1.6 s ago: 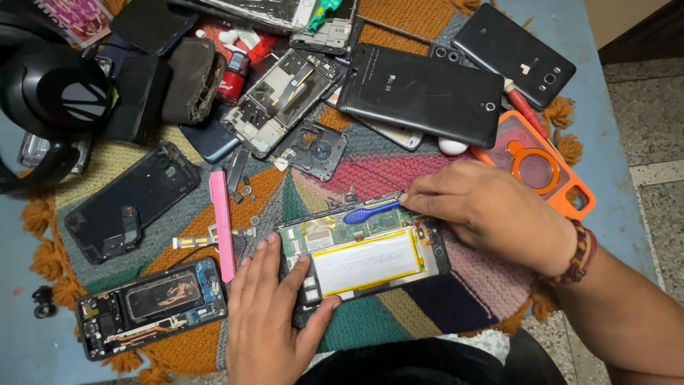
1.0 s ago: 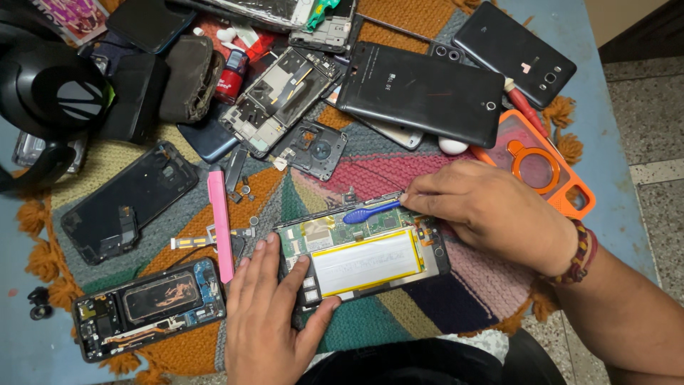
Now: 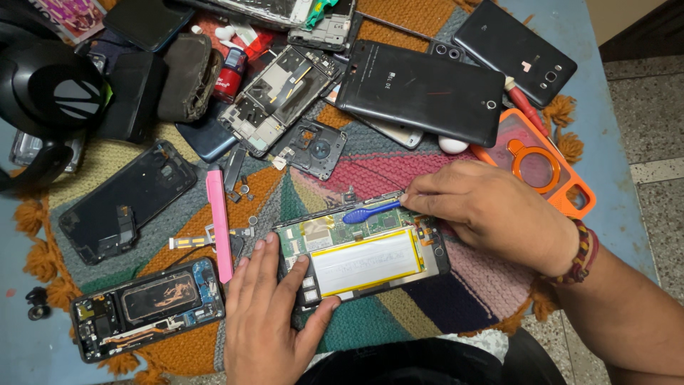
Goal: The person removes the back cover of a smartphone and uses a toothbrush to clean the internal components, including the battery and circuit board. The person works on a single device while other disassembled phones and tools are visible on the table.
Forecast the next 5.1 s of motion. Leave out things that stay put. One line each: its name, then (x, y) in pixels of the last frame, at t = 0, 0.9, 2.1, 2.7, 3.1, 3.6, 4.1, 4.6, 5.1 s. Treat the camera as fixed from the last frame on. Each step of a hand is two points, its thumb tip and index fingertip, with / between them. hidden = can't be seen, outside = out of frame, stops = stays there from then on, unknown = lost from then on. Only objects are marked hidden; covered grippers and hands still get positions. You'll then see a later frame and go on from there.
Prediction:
blue toothbrush: (387, 207) (383, 207) (379, 213) (395, 207) (399, 203) (391, 218) (392, 209) (401, 199) (400, 220)
right hand: (438, 221)/(406, 202) (439, 223)/(404, 201) (442, 220)/(406, 208) (461, 225)/(414, 209) (457, 217)/(416, 202) (451, 224)/(409, 212) (443, 220)/(409, 208) (430, 214)/(407, 194) (440, 222)/(406, 217)

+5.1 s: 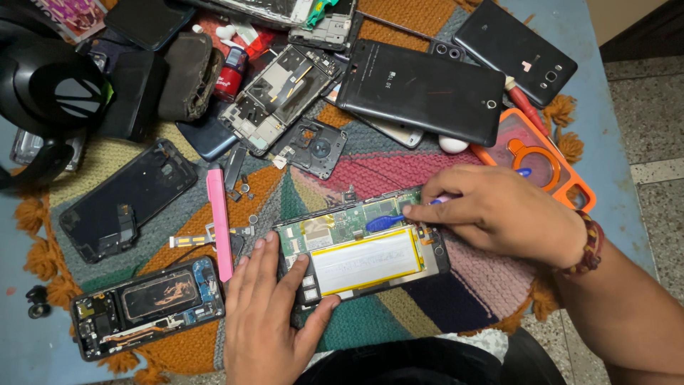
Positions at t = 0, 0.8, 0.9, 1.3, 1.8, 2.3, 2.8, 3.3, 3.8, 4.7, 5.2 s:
blue toothbrush: (401, 218) (401, 201) (397, 216) (394, 201) (401, 202) (397, 213) (408, 197) (412, 196) (412, 204) (414, 205) (415, 199)
right hand: (440, 220)/(406, 215) (437, 215)/(407, 206) (436, 215)/(403, 210) (433, 211)/(398, 204) (436, 207)/(407, 199) (436, 214)/(403, 207) (446, 204)/(414, 195) (450, 204)/(417, 196) (453, 206)/(420, 198) (448, 210)/(421, 198) (457, 203)/(424, 194)

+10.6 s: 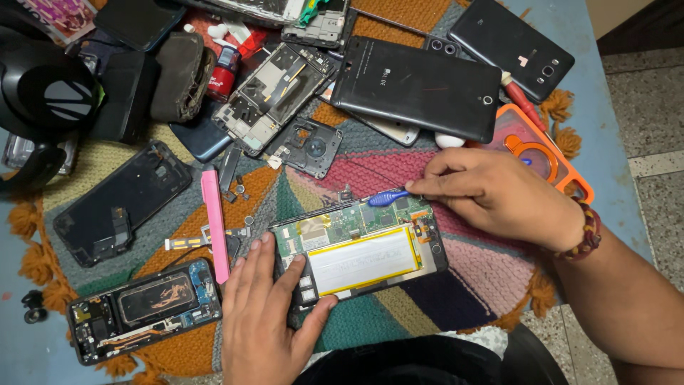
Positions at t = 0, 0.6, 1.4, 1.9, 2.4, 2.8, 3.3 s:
blue toothbrush: (404, 194) (404, 192) (389, 196) (382, 212) (375, 201) (376, 209) (381, 229)
left hand: (330, 301)/(296, 257) (328, 301)/(297, 257) (328, 300)/(296, 257) (328, 299)/(296, 255) (347, 291)/(311, 234) (360, 302)/(306, 225) (353, 303)/(287, 226)
right hand: (442, 197)/(411, 189) (441, 200)/(410, 191) (430, 207)/(397, 197) (413, 217)/(383, 205) (416, 218)/(377, 204) (415, 217)/(376, 205) (422, 224)/(377, 223)

